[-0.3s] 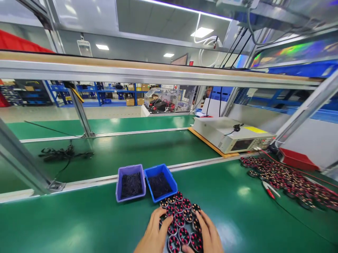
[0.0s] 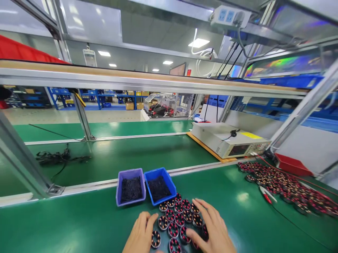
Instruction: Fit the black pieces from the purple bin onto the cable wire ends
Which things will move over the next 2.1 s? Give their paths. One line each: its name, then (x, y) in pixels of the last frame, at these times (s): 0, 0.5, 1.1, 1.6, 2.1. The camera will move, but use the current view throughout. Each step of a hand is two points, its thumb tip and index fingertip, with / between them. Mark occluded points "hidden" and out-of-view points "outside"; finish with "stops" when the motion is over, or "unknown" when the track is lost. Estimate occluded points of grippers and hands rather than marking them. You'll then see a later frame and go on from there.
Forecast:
bunch of round red-and-black wire coils: (180, 220) (175, 226) stops
single round wire coil: (155, 239) (149, 248) outside outside outside
left hand: (160, 249)/(159, 215) outside/(150, 229) outside outside outside
right hand: (185, 221)/(187, 198) (157, 184)/(158, 181) (161, 182)/(161, 181) outside outside/(147, 252)

